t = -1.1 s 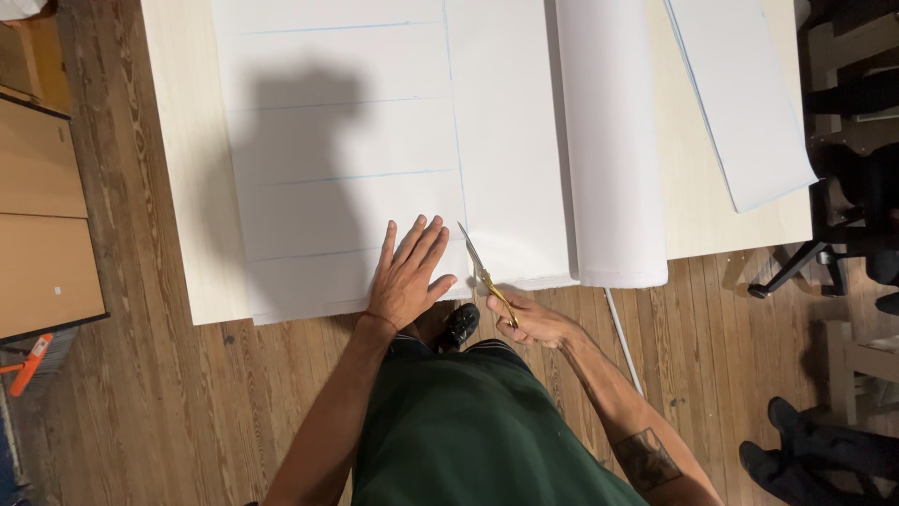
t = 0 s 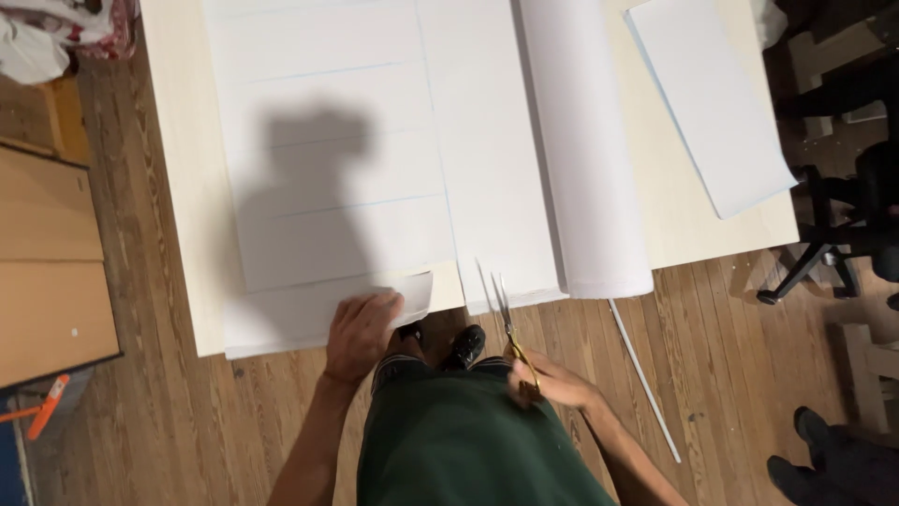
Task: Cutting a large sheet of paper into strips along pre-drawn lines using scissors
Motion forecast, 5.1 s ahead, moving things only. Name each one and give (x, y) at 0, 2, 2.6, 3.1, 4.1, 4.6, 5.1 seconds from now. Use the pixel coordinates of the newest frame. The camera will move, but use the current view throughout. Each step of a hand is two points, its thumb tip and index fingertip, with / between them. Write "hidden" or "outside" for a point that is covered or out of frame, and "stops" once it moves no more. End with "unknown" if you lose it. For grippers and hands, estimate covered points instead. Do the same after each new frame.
gold-handled scissors: (511, 339) outside (512, 348) (480, 315) (466, 281) (466, 272) (464, 257)
left hand: (401, 320)/(402, 300) (317, 203)/(304, 213) (459, 309)/(445, 281) (456, 266)/(445, 245) (441, 245)/(445, 254) (448, 254)/(448, 256) (448, 256)/(449, 257)
right hand: (513, 363)/(503, 363) outside/(469, 46) (526, 361)/(506, 390) (479, 313)/(472, 339) (461, 299)/(460, 323) (465, 283)/(458, 313) (461, 266)/(455, 300)

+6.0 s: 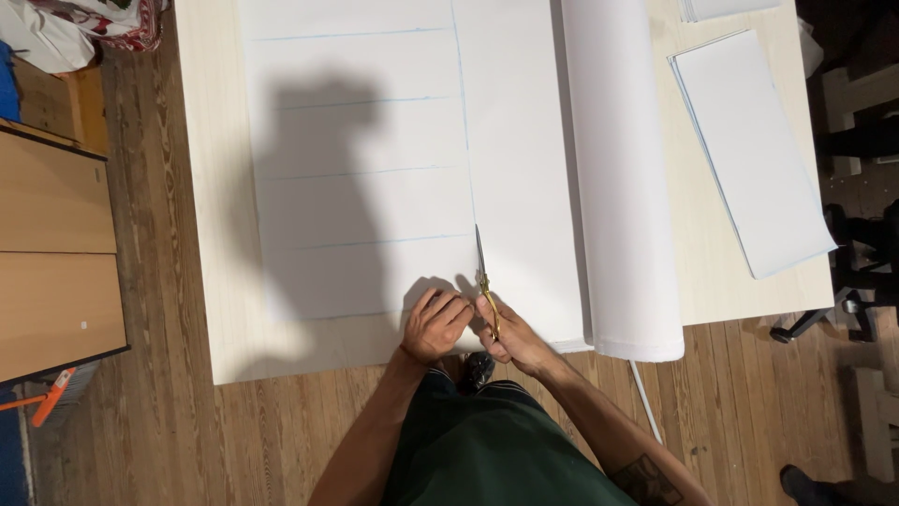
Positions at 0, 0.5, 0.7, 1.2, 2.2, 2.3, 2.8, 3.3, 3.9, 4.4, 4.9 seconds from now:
gold-handled scissors: (485, 281) (483, 265) (480, 257) (479, 243) (474, 215) (473, 212) (475, 208) (471, 194) (469, 174) (468, 157) (467, 142)
left hand: (469, 311)/(467, 312) (470, 307)/(468, 310) (471, 306)/(469, 309) (472, 301)/(465, 311) (472, 300)/(459, 311) (471, 301)/(458, 312) (468, 315)/(486, 279) stops
right hand: (480, 286)/(470, 312) (479, 275)/(472, 301) (478, 268)/(471, 294) (478, 256)/(472, 279) (471, 222)/(464, 252) (467, 214)/(461, 246) (471, 221)/(452, 208) (466, 213)/(451, 198) (462, 192)/(445, 200) (463, 171)/(444, 169) (462, 151)/(442, 158)

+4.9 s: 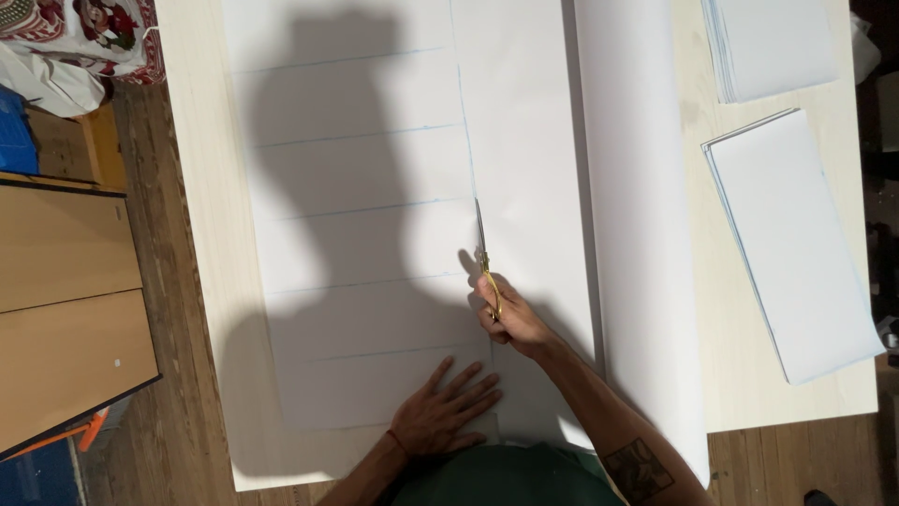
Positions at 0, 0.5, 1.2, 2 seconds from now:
gold-handled scissors: (485, 260) (479, 242) (476, 224) (472, 192)
left hand: (486, 437)/(502, 393) (485, 437)/(499, 394) (482, 415)/(496, 394) (484, 415)/(497, 393)
right hand: (480, 279)/(459, 270) (478, 260)/(459, 270) (471, 239)/(452, 247) (465, 206)/(446, 198)

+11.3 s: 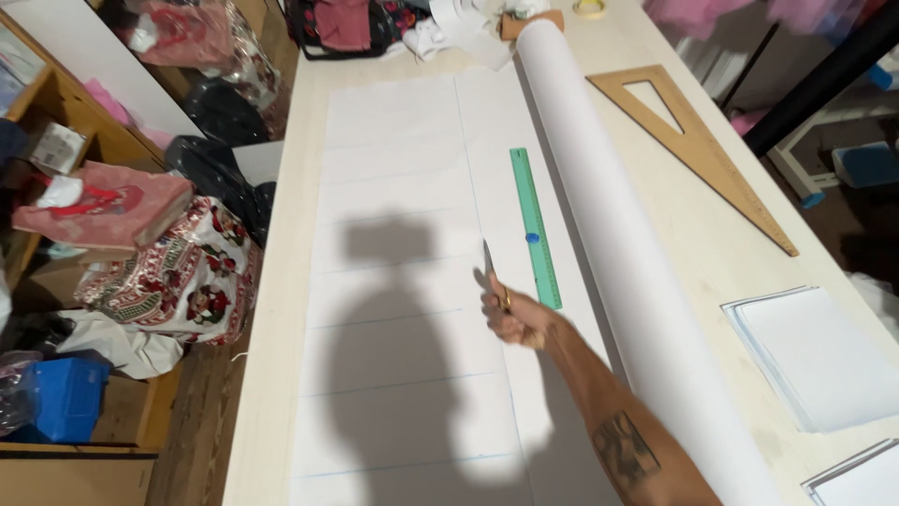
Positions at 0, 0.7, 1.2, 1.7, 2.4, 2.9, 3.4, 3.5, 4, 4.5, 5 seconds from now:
gold-handled scissors: (496, 281) outside outside outside outside outside outside (308, 441) (425, 365) (491, 310) (496, 280)
large white paper sheet with blue lines: (421, 316) (421, 316) (431, 393) (471, 413) stops

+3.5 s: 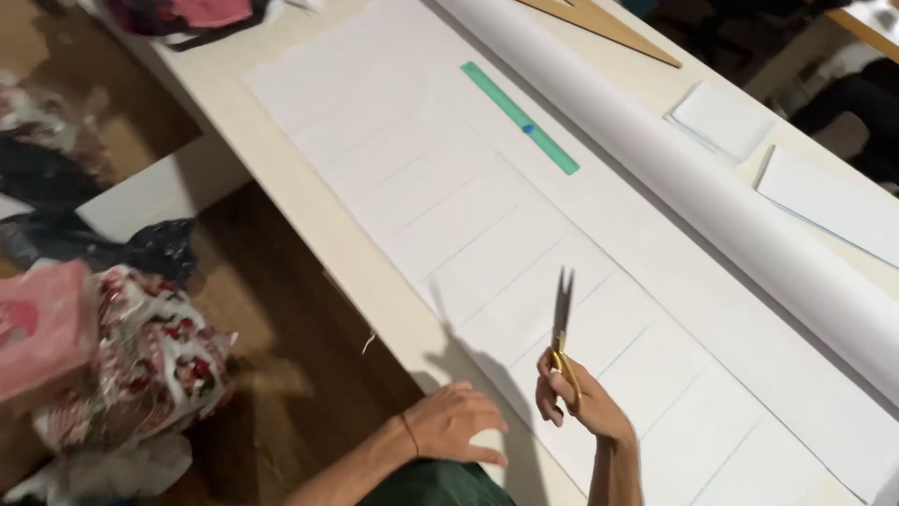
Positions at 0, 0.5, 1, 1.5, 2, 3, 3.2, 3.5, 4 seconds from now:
gold-handled scissors: (559, 342) (565, 257) (547, 207) (530, 185) (510, 151) (507, 160) (505, 157) (500, 149) (495, 141)
left hand: (505, 474)/(505, 438) (518, 279)/(540, 226) (512, 256)/(532, 221) (515, 263)/(534, 215) (512, 265)/(537, 227) (507, 246)/(536, 225) (511, 257)/(536, 227) stops
right hand: (549, 376)/(548, 389) (554, 272)/(556, 297) (545, 205)/(552, 240) (532, 191)/(553, 211) (511, 152)/(495, 174) (510, 164)/(526, 186) (507, 160)/(505, 186) (501, 150)/(490, 176) (495, 141)/(481, 163)

